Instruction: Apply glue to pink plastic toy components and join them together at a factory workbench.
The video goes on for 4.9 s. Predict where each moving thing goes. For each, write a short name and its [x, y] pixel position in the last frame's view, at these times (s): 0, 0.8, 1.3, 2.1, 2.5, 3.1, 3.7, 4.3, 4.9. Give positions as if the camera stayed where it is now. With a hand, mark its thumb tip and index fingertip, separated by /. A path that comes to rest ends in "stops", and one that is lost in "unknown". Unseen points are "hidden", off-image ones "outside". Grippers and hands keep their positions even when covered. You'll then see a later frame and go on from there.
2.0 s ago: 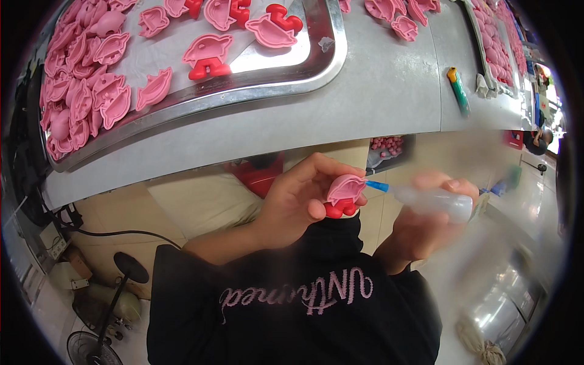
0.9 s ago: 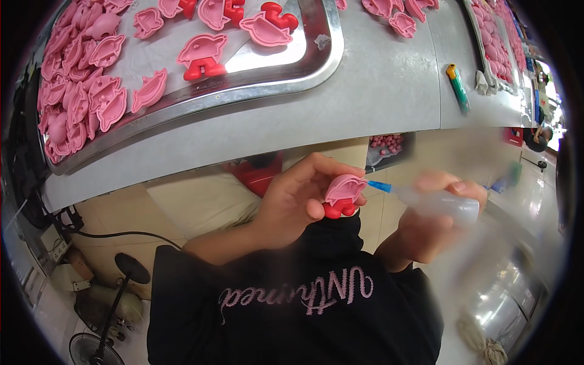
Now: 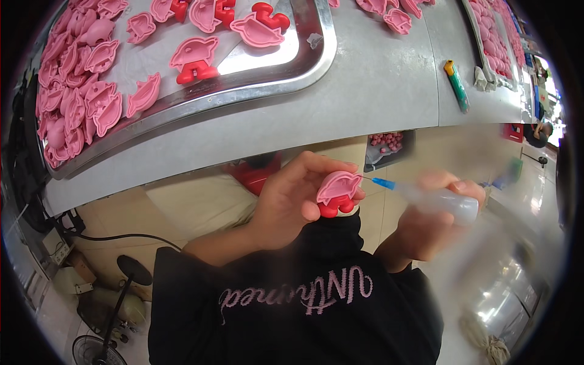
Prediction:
glue bottle with blue needle tip: [438, 202] [440, 203] [439, 205] [441, 215] [442, 215] [435, 226] [433, 227] [429, 234] [429, 229]
right hand: [455, 222]/[454, 177] [457, 223]/[455, 178] [455, 232]/[456, 185] [442, 244]/[467, 197] [433, 216]/[473, 203] [422, 240]/[462, 217] [427, 248]/[462, 219] [390, 239]/[450, 224] [399, 233]/[454, 219]

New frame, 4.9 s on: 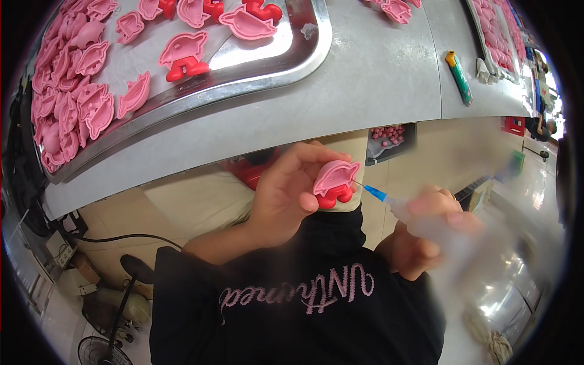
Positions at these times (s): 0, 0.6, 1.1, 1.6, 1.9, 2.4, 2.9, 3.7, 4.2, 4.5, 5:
pink toy shell with red feet: [335, 182] [338, 185] [340, 186] [339, 186] [340, 186] [338, 185] [325, 187] [312, 185] [310, 182] [313, 183] [318, 184]
glue bottle with blue needle tip: [433, 228] [426, 238] [420, 236] [420, 235] [421, 236] [464, 183] [406, 64] [378, 50] stops
left hand: [303, 208]/[338, 154] [308, 213]/[342, 156] [310, 215]/[344, 158] [308, 212]/[344, 157] [310, 213]/[344, 157] [298, 204]/[346, 161] [280, 211]/[334, 164] [267, 202]/[317, 161] [268, 199]/[316, 158] unknown
right hand: [402, 231]/[458, 216] [389, 239]/[452, 223] [376, 245]/[447, 224] [382, 238]/[448, 223] [381, 241]/[448, 224] [460, 204]/[473, 172] [396, 77]/[431, 61] unknown

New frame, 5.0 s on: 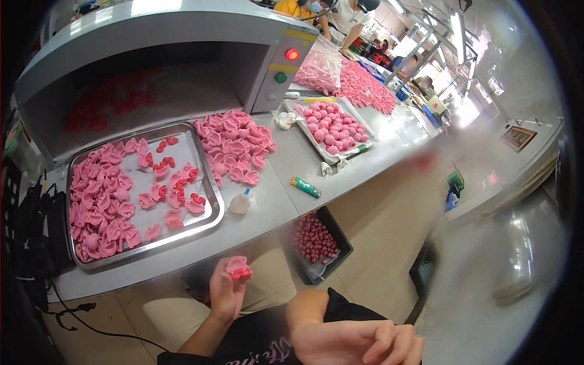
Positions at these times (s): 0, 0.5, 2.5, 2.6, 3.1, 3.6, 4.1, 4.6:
pink toy half shell: [251, 178] [251, 178] [251, 178] [251, 178] [261, 195] [265, 204] [263, 208] hidden
left hand: [220, 275]/[239, 261] [219, 274]/[237, 262] [218, 269]/[236, 256] [218, 269]/[235, 255] [226, 274]/[239, 259] [229, 273]/[245, 258] [230, 270]/[246, 258] [233, 269]/[250, 256]
right hand: outside outside [270, 182]/[264, 171] [265, 182]/[259, 171] [275, 194]/[269, 182] [276, 204]/[276, 190] [271, 215]/[265, 200] [272, 217]/[269, 203]

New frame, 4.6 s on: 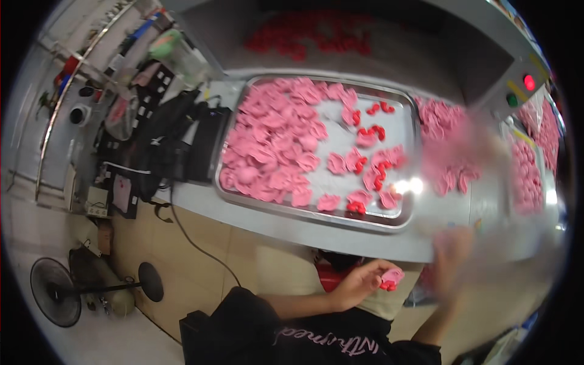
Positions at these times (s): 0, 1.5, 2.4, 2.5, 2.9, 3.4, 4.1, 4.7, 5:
pink toy shell with red feet: [391, 278] [373, 295] [375, 283] [375, 283] [376, 284] [377, 288] stops
pink toy half shell: hidden [380, 295] [379, 282] [380, 282] [381, 283] [382, 286] [380, 283] [377, 287] [376, 288]
left hand: [378, 281]/[396, 270] [363, 304]/[385, 279] [366, 302]/[382, 271] [367, 303]/[382, 270] [368, 308]/[383, 272] [369, 311]/[381, 277] [375, 309]/[386, 271] [373, 303]/[384, 277] [372, 302]/[385, 277]
right hand: [441, 247]/[449, 233] [372, 306]/[389, 291] [373, 300]/[387, 283] [373, 300]/[388, 281] [373, 301]/[387, 286] [371, 300]/[389, 289] [370, 297]/[391, 290] [381, 297]/[394, 282] [377, 300]/[390, 285]

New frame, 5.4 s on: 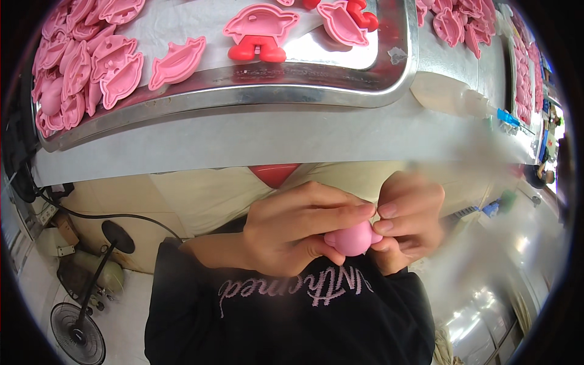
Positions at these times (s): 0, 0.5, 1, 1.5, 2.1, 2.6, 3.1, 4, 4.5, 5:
pink toy shell with red feet: [352, 232] [345, 227] [345, 233] [338, 238] [335, 228] [347, 221] [350, 213] [353, 209] [354, 212] [350, 210]
pink toy half shell: [353, 240] [355, 234] [354, 240] [347, 245] [342, 235] [350, 229] [358, 215] [342, 218] [344, 216] [338, 218]
left hand: [345, 260]/[359, 213] [334, 261]/[327, 230] [334, 271]/[324, 242] [327, 274]/[314, 245] [325, 262]/[310, 233] [344, 257]/[346, 217] [354, 239]/[345, 197] [349, 220]/[350, 199] [345, 216]/[356, 205] [354, 229]/[352, 197]
right hand: [354, 245]/[379, 225] [367, 237]/[374, 224] [367, 243]/[374, 230] [353, 250]/[370, 237] [316, 251]/[345, 225] [328, 254]/[359, 200] [373, 225]/[332, 179] [373, 212]/[332, 177] [367, 220]/[325, 190] [350, 219]/[335, 182]

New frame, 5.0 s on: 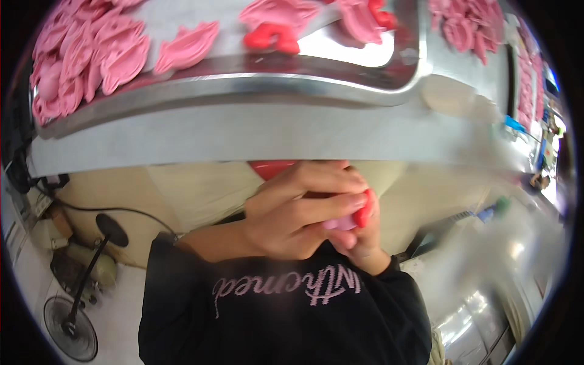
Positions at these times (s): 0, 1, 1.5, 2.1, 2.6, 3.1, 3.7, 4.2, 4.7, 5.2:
pink toy shell with red feet: [352, 212] [360, 199] [364, 208] [361, 215] [353, 203] [342, 201] [361, 207] [355, 210] [346, 217] [351, 203]
pink toy half shell: [340, 220] [353, 204] [358, 214] [354, 224] [348, 216] [336, 214] [357, 216] [359, 219] [352, 226] [359, 212]
small white wiping cloth: hidden [479, 219] [358, 228] [383, 231] [351, 236] [340, 239] [384, 218] [379, 229] [388, 225] [380, 218]
left hand: [355, 231]/[356, 199] [355, 209]/[364, 183] [350, 213]/[368, 198] [362, 228]/[365, 200] [350, 205]/[352, 201] [340, 205]/[336, 197] [352, 241]/[360, 182] [353, 240]/[363, 186] [329, 255]/[351, 199] [339, 240]/[356, 181]
right hand: [352, 221]/[337, 183] [470, 205]/[490, 202] [367, 230]/[370, 225] [370, 230]/[382, 229] [341, 237]/[353, 226] [330, 227]/[349, 226] [350, 217]/[385, 210] [345, 224]/[380, 228] [356, 221]/[387, 230] [335, 223]/[362, 231]

